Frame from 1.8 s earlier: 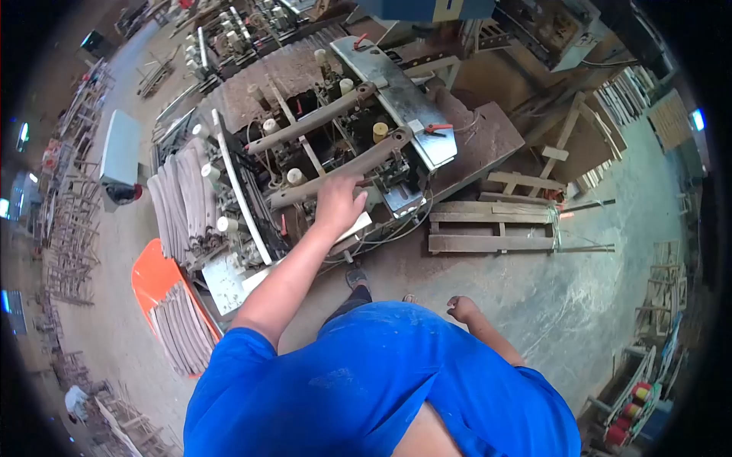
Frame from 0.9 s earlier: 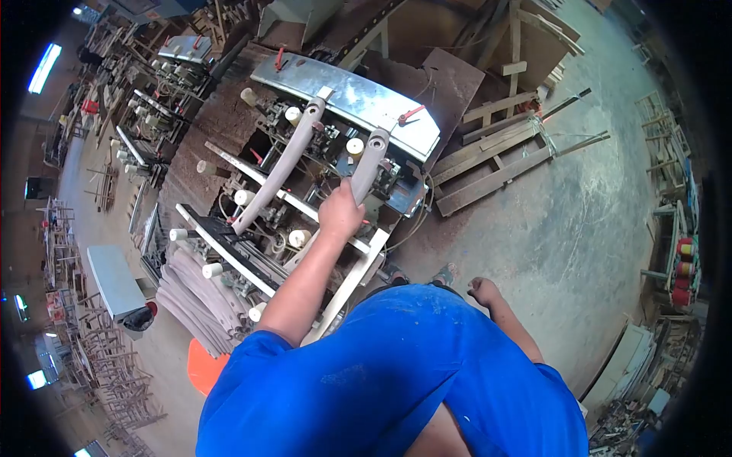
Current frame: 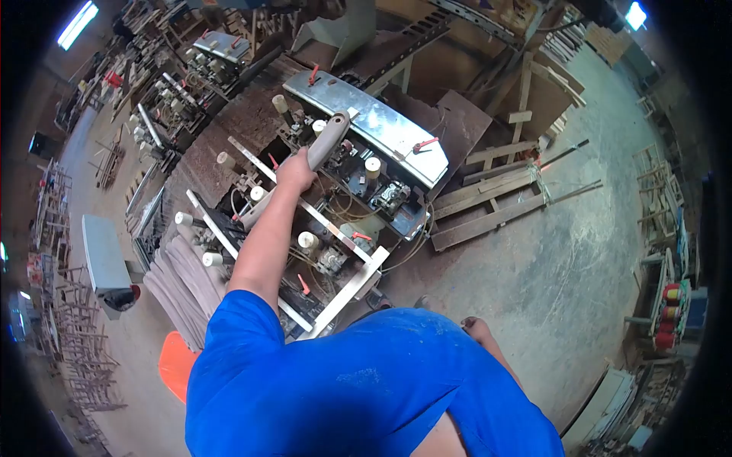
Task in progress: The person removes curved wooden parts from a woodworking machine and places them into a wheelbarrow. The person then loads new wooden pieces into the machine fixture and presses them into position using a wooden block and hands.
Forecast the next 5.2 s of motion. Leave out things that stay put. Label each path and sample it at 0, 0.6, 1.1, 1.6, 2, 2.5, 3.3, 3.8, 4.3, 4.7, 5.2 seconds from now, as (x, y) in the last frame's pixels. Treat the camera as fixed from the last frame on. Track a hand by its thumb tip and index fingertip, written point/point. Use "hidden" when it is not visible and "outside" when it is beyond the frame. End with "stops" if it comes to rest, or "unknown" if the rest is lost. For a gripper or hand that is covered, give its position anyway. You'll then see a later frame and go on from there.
curved wooden part with drilled hole: (297, 169) (352, 339) (263, 374) (262, 402) (235, 416) (234, 407) (239, 403) (239, 403) hidden hidden hidden
curved wooden part with drilled hole: (294, 178) (355, 339) (268, 372) (267, 397) (240, 411) (240, 402) (246, 397) (246, 397) hidden hidden hidden
left hand: (314, 176)/(305, 156) (355, 389)/(358, 378) (249, 436)/(226, 436) (244, 428)/(236, 427) (218, 435)/(211, 432) (227, 436)/(222, 439) (224, 433)/(219, 438) (233, 423)/(220, 423) (193, 360)/(183, 356) (191, 338)/(177, 335) (184, 327)/(167, 324)
right hand: (459, 330)/(462, 325) (406, 339)/(398, 343) (276, 443)/(275, 426) (276, 437)/(273, 423) (308, 401)/(309, 389) (289, 417)/(290, 406) (293, 418)/(294, 409) (292, 413)/(294, 403) (332, 382)/(339, 374) (338, 365)/(345, 357) (339, 363)/(346, 356)

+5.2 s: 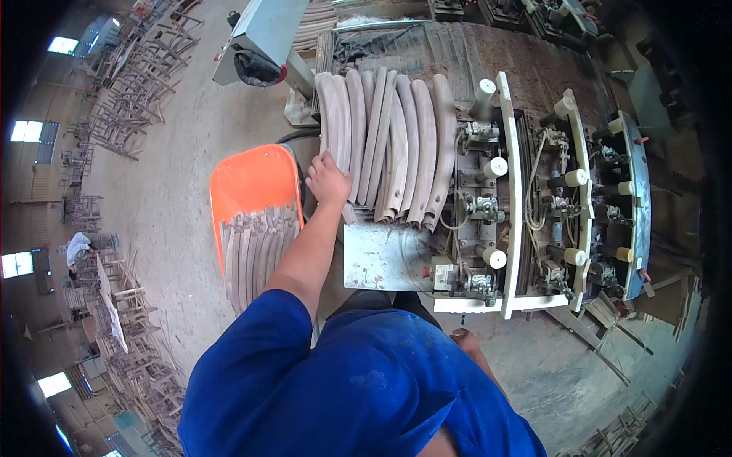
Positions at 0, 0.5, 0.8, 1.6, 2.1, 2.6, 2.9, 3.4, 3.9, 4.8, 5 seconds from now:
curved wooden piece: (372, 136) (375, 135) (373, 135) (548, 291) (593, 277) (591, 269) stops
curved wooden piece: (382, 139) (387, 137) (384, 139) (546, 317) (573, 399) (588, 387) (585, 396) (588, 401) (618, 284) (587, 187) (585, 187)
left hand: (344, 173)/(324, 151) (386, 134)/(365, 114) (388, 131)/(363, 114) (553, 320)/(572, 288) (613, 296)/(628, 282) (606, 289)/(622, 277) (603, 289)/(619, 276) (605, 290)/(618, 275) (637, 319)/(653, 297) (611, 216)/(624, 203) (610, 216)/(624, 204)
right hand: (449, 338)/(454, 334) (428, 358)/(432, 354) (410, 368)/(415, 365) (540, 344)/(542, 328) (586, 403)/(585, 394) (601, 393)/(600, 384) (598, 403)/(599, 393) (605, 410)/(608, 395) (636, 315)/(630, 296) (622, 330)/(617, 320) (621, 332)/(617, 322)

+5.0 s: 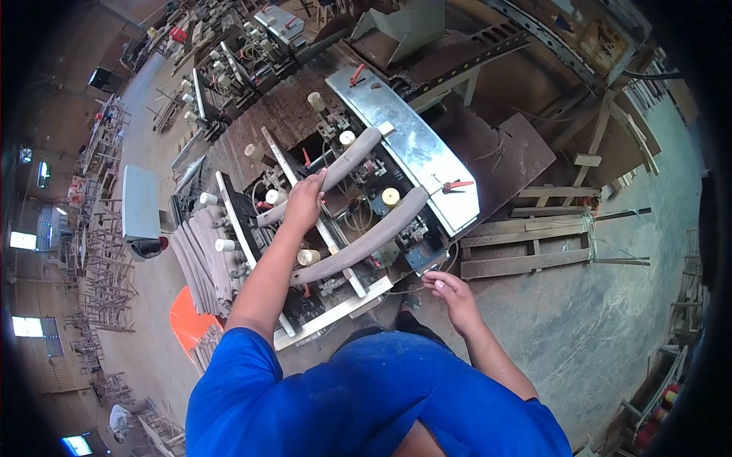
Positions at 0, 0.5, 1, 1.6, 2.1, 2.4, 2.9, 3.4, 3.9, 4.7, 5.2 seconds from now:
curved wooden piece: (325, 181) (327, 182) (316, 188) (317, 188) (317, 188) (317, 188) (317, 188) (317, 190) (315, 191) (316, 189) (304, 191)
long pale wooden block: (336, 313) (336, 313) (340, 311) (334, 332) (370, 209) stops
left hand: (321, 193)/(324, 169) (320, 194)/(325, 171) (279, 237)/(265, 215) (217, 340)/(210, 333) (232, 296)/(225, 285) (238, 294)/(231, 282) (252, 267)/(247, 255) (261, 215)/(269, 215) (264, 217)/(269, 217) (263, 217)/(269, 219) (271, 206)/(257, 199)
right hand: (437, 283)/(426, 276) (412, 289)/(405, 280) (326, 333)/(320, 316) (320, 343)/(313, 334) (331, 218)/(344, 203) (338, 212)/(351, 197) stops

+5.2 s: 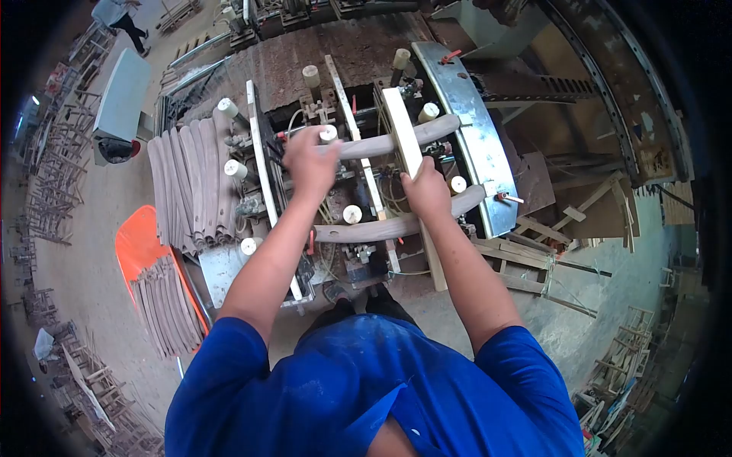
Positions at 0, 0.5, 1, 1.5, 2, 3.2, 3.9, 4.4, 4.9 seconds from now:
left hand: (338, 144)/(324, 130) (387, 153)/(384, 135) (388, 154)/(383, 136) (392, 152)/(389, 133) (393, 153)/(389, 133) (401, 272)/(402, 231) (432, 152)/(425, 121) (466, 150)/(448, 123) (268, 224)/(265, 217)

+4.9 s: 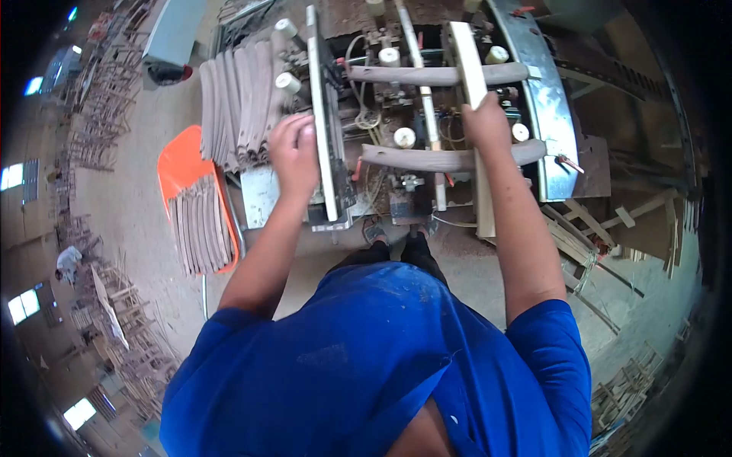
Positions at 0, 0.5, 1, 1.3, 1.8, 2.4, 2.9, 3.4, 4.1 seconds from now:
long pale wooden block: (479, 123) (485, 121) (482, 123) (481, 123) (476, 123) (375, 164) (369, 181) (372, 234) (365, 214)
left hand: (311, 127)/(310, 121) (269, 195)/(284, 199) (272, 194)/(284, 197) (271, 196)/(279, 197) (277, 233)/(275, 235) (280, 243)/(275, 243) (267, 247)/(266, 246) (256, 260)/(255, 261) (263, 270)/(263, 270)
right hand: (469, 107)/(487, 104) (466, 106)/(487, 102) (467, 107)/(486, 104) (463, 107)/(483, 103) (461, 105)/(480, 102) (350, 135)/(355, 138) (345, 143)/(342, 154) (361, 226)/(354, 229) (365, 217)/(365, 212)

